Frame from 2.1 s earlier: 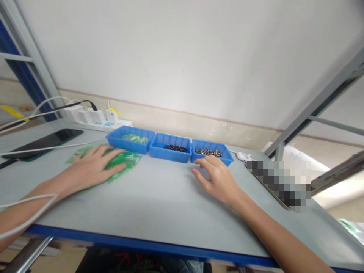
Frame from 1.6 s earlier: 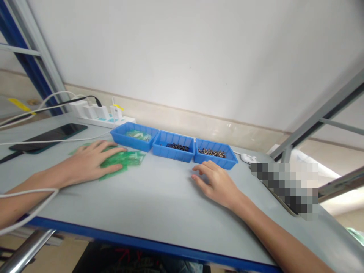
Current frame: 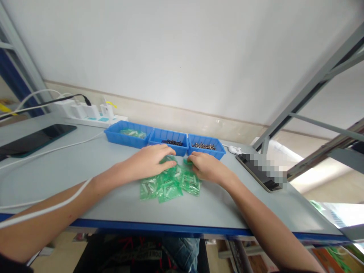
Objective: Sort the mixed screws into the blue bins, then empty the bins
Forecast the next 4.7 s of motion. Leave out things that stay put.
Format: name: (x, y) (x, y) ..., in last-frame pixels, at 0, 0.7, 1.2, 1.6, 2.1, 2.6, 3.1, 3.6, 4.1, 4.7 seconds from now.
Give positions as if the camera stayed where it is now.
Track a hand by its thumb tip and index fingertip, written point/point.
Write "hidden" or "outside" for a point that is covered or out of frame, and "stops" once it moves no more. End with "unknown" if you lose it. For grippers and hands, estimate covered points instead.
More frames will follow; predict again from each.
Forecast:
green plastic packet: (169, 160) (144, 108) hidden hidden hidden hidden hidden hidden hidden hidden
green plastic packet: hidden hidden (186, 174) (187, 154) (149, 121) (136, 134) hidden hidden hidden hidden
green plastic packet: hidden hidden hidden (191, 183) (191, 183) (192, 177) (180, 160) (132, 116) hidden hidden
green plastic packet: hidden hidden hidden hidden hidden hidden (194, 188) (194, 188) (193, 180) (177, 165)
left hand: (177, 163)/(176, 158) (136, 115)/(139, 115) (145, 140)/(155, 140) (168, 157)/(174, 149) (143, 125)/(146, 122) (137, 135)/(138, 131) (173, 172)/(178, 156) (129, 118)/(134, 116) (146, 135)/(148, 134) (176, 176)/(177, 160)
right hand: (194, 166)/(188, 166) (179, 164)/(177, 156) (182, 178)/(177, 161) (191, 160)/(185, 162) (181, 163)/(177, 155) (189, 184)/(182, 171) (183, 160)/(178, 161) (178, 165)/(175, 162) (192, 187)/(183, 171) (180, 159)/(177, 154)

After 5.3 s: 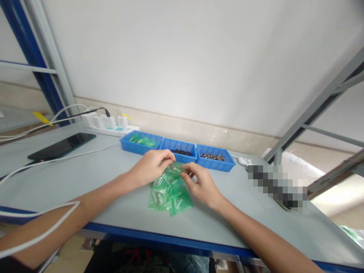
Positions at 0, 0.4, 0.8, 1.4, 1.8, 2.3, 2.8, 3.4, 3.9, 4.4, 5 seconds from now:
pile of green plastic packets: (168, 190) (168, 190) (168, 190) (167, 185) (170, 181) (177, 182) (169, 180) stops
green plastic packet: (176, 168) (145, 135) (151, 143) hidden hidden hidden hidden hidden hidden hidden hidden
green plastic packet: hidden hidden hidden (160, 197) (158, 197) (178, 175) (174, 166) (149, 140) (151, 142) hidden hidden
left hand: (171, 159)/(174, 162) (142, 132)/(144, 131) (147, 143)/(149, 145) (166, 152)/(167, 151) (172, 164)/(173, 165) (178, 164)/(178, 169) (171, 166)/(173, 159) (147, 140)/(146, 140) (148, 144)/(147, 147) unknown
right hand: (183, 173)/(180, 173) (185, 174)/(182, 176) (182, 177)/(179, 179) (179, 204)/(175, 184) (164, 231)/(158, 204) (182, 187)/(177, 185) (186, 180)/(179, 175) (185, 179)/(180, 171) (183, 182)/(178, 174) (179, 186)/(176, 174) (181, 179)/(185, 178)

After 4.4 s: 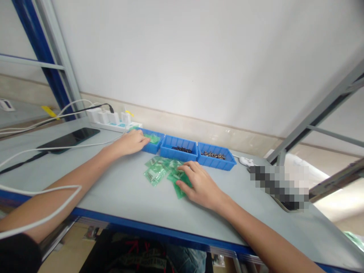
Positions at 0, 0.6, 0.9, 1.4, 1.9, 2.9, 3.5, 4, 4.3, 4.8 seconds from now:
green plastic packet: hidden (185, 174) (181, 168) (152, 128) hidden hidden hidden hidden hidden hidden
green plastic packet: hidden hidden hidden (183, 189) (183, 182) (185, 190) (181, 173) (142, 122) hidden hidden
green plastic packet: hidden hidden hidden hidden hidden hidden hidden (171, 166) (171, 166) (170, 154)
right hand: (179, 181)/(177, 170) (181, 176)/(185, 174) (190, 169)/(185, 167) (184, 173)/(183, 163) (181, 184)/(177, 180) (177, 195)/(176, 185) (188, 178)/(179, 177) (183, 181)/(177, 171) (179, 182)/(175, 172) (178, 182)/(174, 175)

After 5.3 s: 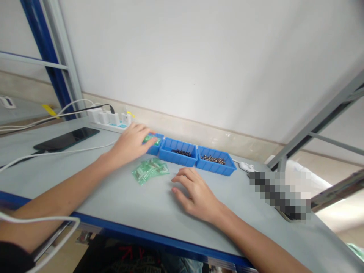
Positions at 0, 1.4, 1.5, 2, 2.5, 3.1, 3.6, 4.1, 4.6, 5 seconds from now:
pile of green plastic packets: (150, 171) (150, 171) (150, 171) (159, 166) hidden hidden hidden hidden hidden hidden
green plastic packet: hidden hidden hidden hidden (159, 170) (159, 170) (163, 171) (160, 163) (158, 127) (155, 139)
left hand: (156, 140)/(154, 136) (150, 138)/(152, 137) (150, 138)/(152, 136) (160, 171)/(164, 148) (153, 160)/(154, 162) (138, 132)/(140, 133) (164, 163)/(165, 164) (159, 159)/(158, 162) (158, 124)/(157, 125) (158, 132)/(158, 130)
right hand: (175, 189)/(172, 183) (172, 194)/(169, 190) (172, 196)/(169, 191) (171, 199)/(168, 193) stops

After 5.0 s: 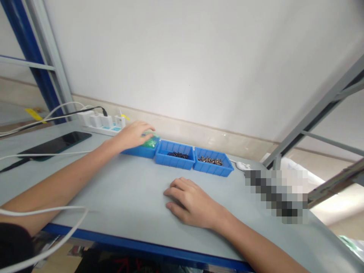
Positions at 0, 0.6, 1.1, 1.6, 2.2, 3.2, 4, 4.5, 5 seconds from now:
bunch of black screws: (179, 155) (179, 155) (179, 155) (179, 155) (177, 156) (175, 160) (177, 163) (177, 164) (177, 167)
left hand: (153, 134)/(153, 132) (155, 144)/(151, 140) (154, 143)/(151, 141) stops
right hand: (167, 206)/(165, 198) (168, 207)/(165, 200) (167, 207)/(164, 198) (180, 179)/(182, 160) (180, 175)/(182, 161) (178, 180)/(183, 172) (186, 178)/(185, 180) (185, 178)/(185, 180) (184, 184)/(185, 186)

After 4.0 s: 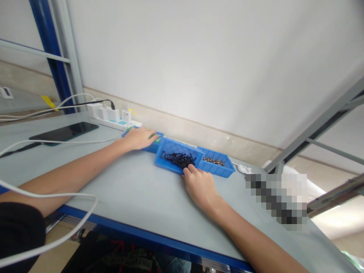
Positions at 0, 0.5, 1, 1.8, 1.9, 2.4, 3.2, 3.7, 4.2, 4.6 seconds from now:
bunch of black screws: (180, 159) (179, 160) (180, 164) (179, 164) (179, 165) (179, 164) (179, 173) (178, 179) stops
right hand: (187, 175)/(186, 177) (187, 175)/(186, 177) (186, 180)/(186, 182) (194, 164)/(199, 161) (193, 165)/(199, 162) (192, 165)/(200, 167) (190, 164)/(196, 166) (190, 164)/(197, 167) (189, 166)/(195, 170) (188, 167)/(192, 171)

